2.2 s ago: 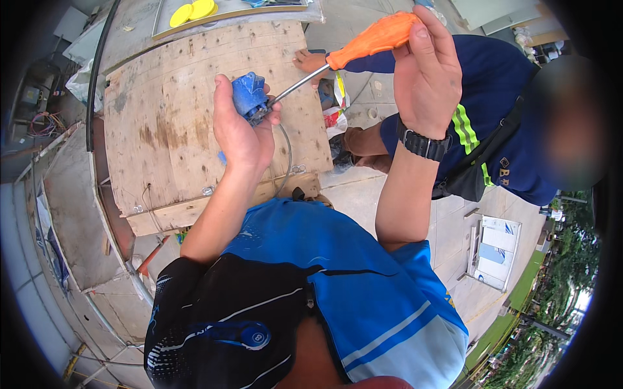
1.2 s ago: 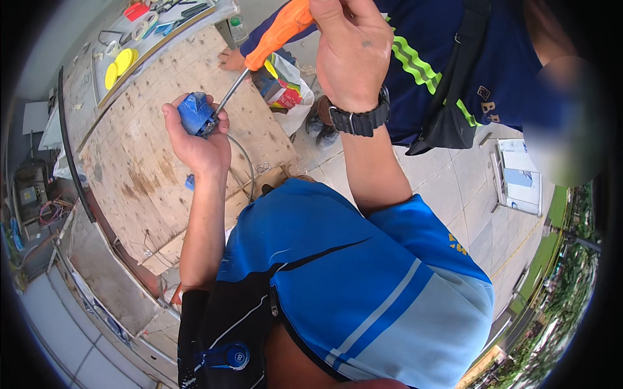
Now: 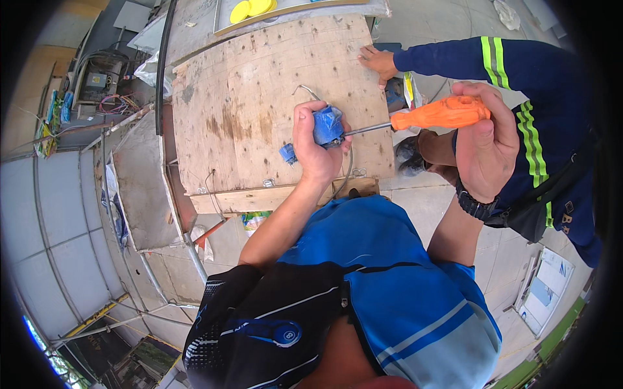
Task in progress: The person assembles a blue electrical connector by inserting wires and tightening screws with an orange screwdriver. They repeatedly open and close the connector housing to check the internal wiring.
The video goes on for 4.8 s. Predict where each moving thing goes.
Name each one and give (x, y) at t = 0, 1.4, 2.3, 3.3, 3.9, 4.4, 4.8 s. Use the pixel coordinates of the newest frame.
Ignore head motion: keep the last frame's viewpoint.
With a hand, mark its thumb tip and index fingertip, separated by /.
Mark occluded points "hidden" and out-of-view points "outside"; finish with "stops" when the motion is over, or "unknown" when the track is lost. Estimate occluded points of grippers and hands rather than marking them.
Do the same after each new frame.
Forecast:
large blue electrical connector: (328, 126) (314, 118) (300, 125) (427, 131) (294, 129) (282, 140) (277, 141)
orange-handled screwdriver: (411, 120) (407, 96) (383, 87) (491, 161) (348, 104) (345, 120) (373, 129)
left hand: (297, 109)/(323, 105) (270, 104)/(305, 92) (260, 116)/(290, 104) (419, 100)/(426, 110) (269, 118)/(288, 115) (257, 130)/(272, 124) (254, 135)/(274, 126)
right hand: (488, 127)/(477, 86) (506, 112)/(501, 57) (464, 64)/(446, 25) (534, 186)/(538, 169) (393, 88)/(389, 60) (393, 107)/(394, 84) (404, 100)/(399, 81)

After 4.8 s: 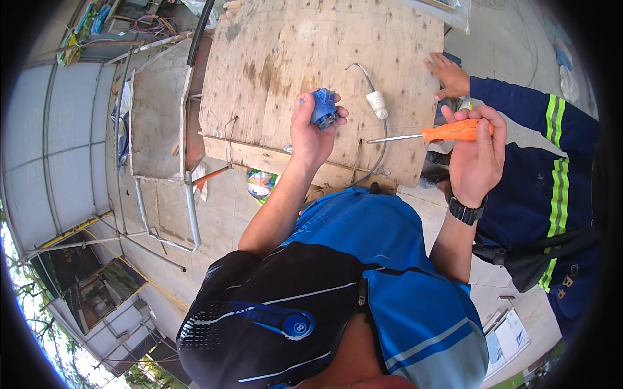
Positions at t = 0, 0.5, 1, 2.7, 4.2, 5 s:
large blue electrical connector: (324, 108) (314, 116) (329, 94) (345, 119) (315, 109) (305, 117)
orange-handled screwdriver: (431, 134) (538, 103) (417, 155) (445, 124) (416, 96) (388, 107)
left hand: (302, 93)/(325, 92) (297, 105)/(314, 96) (340, 97)/(326, 86) (326, 121)/(341, 90) (298, 112)/(306, 85) (294, 114)/(300, 97)
right hand: (471, 121)/(472, 101) (561, 122)/(562, 123) (411, 114)/(408, 117) (531, 116)/(517, 108) (500, 97)/(492, 68) (450, 103)/(450, 88)

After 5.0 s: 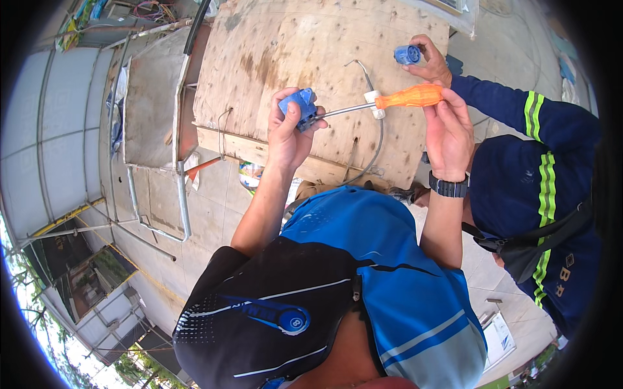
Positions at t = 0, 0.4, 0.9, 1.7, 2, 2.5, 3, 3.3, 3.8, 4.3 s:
large blue electrical connector: (301, 108) (311, 109) (324, 98) (301, 105) (305, 110) (311, 118) (312, 127) (315, 131) (311, 126) (297, 117)
orange-handled screwdriver: (384, 102) (389, 106) (400, 110) (388, 131) (396, 125) (379, 151) (372, 162) (380, 126) (374, 106) (364, 102)
left hand: (289, 104)/(297, 89) (309, 103)/(312, 91) (333, 106)/(322, 94) (284, 88)/(311, 88) (290, 86)/(314, 90) (295, 89)/(325, 101) (306, 101)/(318, 108) (306, 111)/(319, 114) (295, 107)/(310, 108) (278, 100)/(294, 100)
right hand: (446, 102)/(447, 87) (435, 97)/(439, 82) (424, 110)/(431, 101) (445, 135)/(443, 123) (462, 125)/(457, 111) (424, 174)/(446, 141) (409, 171)/(389, 160) (420, 113)/(417, 108) (436, 84)/(425, 64) (430, 77)/(413, 57)

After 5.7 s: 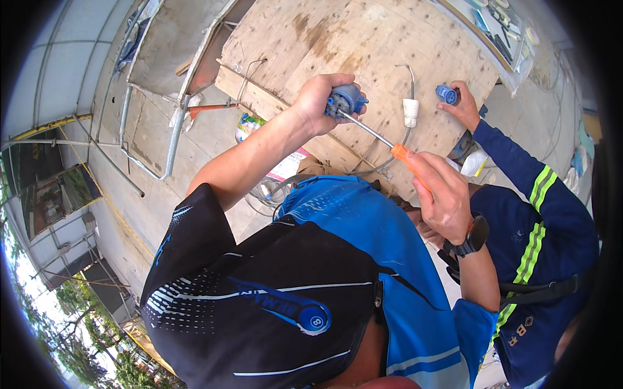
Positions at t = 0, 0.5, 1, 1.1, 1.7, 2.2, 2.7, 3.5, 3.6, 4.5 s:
large blue electrical connector: (346, 102) (348, 109) (344, 99) (344, 100) (346, 103) (350, 107) (351, 105) (361, 96) (361, 95) (357, 91)
orange-handled screwdriver: (398, 152) (398, 161) (400, 148) (401, 146) (396, 158) (392, 169) (399, 161) (407, 158) (405, 161) (402, 155)
left hand: (349, 76)/(357, 87) (353, 83)/(361, 95) (347, 73)/(355, 84) (349, 72)/(356, 83) (353, 75)/(360, 88) (358, 80)/(365, 92) (359, 79)/(366, 90) (371, 72)/(375, 83) stops
right hand: (419, 177)/(420, 143) (419, 172)/(408, 162) (424, 173)/(433, 147) (436, 167)/(427, 145) (442, 169)/(409, 161) (428, 184)/(403, 172) (429, 180)/(428, 150) (422, 188)/(428, 156) (441, 175)/(417, 159) (427, 179)/(422, 152)

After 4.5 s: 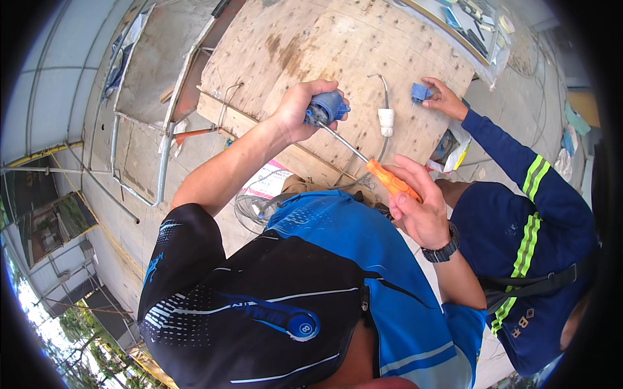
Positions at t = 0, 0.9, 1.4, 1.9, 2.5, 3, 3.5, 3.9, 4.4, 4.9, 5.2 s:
large blue electrical connector: (326, 108) (334, 125) (333, 120) (334, 111) (331, 114) (329, 112) (334, 117) (335, 120) (329, 114) (339, 112) (341, 112)
orange-handled screwdriver: (374, 167) (380, 180) (379, 180) (383, 179) (382, 181) (382, 185) (386, 188) (389, 182) (386, 189) (393, 184) (402, 169)
left hand: (335, 84)/(341, 94) (341, 98)/(347, 110) (340, 91)/(345, 103) (342, 81)/(348, 95) (328, 79)/(347, 101) (323, 78)/(344, 97) (328, 85)/(348, 102) (329, 89)/(348, 103) (319, 75)/(347, 97) (334, 80)/(354, 98) (332, 85)/(353, 98)
right hand: (402, 189)/(395, 162) (394, 205)/(396, 175) (393, 203)/(389, 175) (396, 203)/(396, 175) (396, 209)/(395, 174) (401, 216)/(392, 186) (415, 210)/(391, 190) (403, 203)/(407, 166) (402, 210)/(399, 181) (406, 213)/(404, 174) (411, 194)/(412, 165)

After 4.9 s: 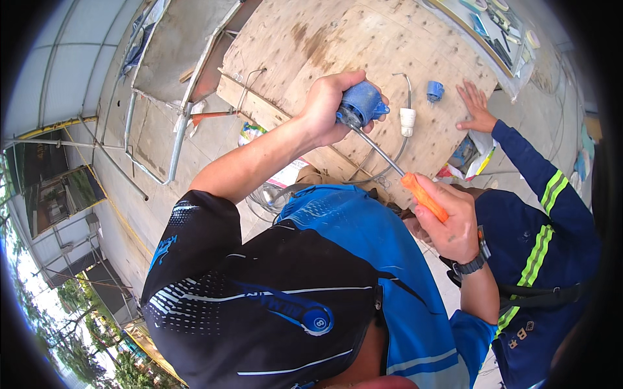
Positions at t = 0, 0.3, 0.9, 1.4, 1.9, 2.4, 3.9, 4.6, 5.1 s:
large blue electrical connector: (361, 104) (363, 105) (373, 97) (364, 129) (356, 128) (351, 135) (394, 161) (389, 168) (387, 186)
orange-handled screwdriver: (409, 181) (418, 168) (427, 173) (415, 195) (409, 202) (423, 149) hidden (421, 153) (421, 153)
left hand: (359, 72)/(378, 92) (356, 77)/(376, 92) (378, 107)/(399, 87) (383, 164)/(393, 119) (373, 166)/(380, 119) (362, 174)/(359, 120) (381, 122)/(391, 138) (402, 144)/(402, 147) (386, 151)/(398, 162)
right hand: (419, 212)/(420, 172) (425, 193)/(429, 165) (445, 194)/(428, 168) (437, 212)/(412, 189) (427, 222)/(405, 197) (415, 156)/(426, 147) (393, 165)/(410, 145) (368, 200)/(413, 167) (361, 203)/(410, 180)

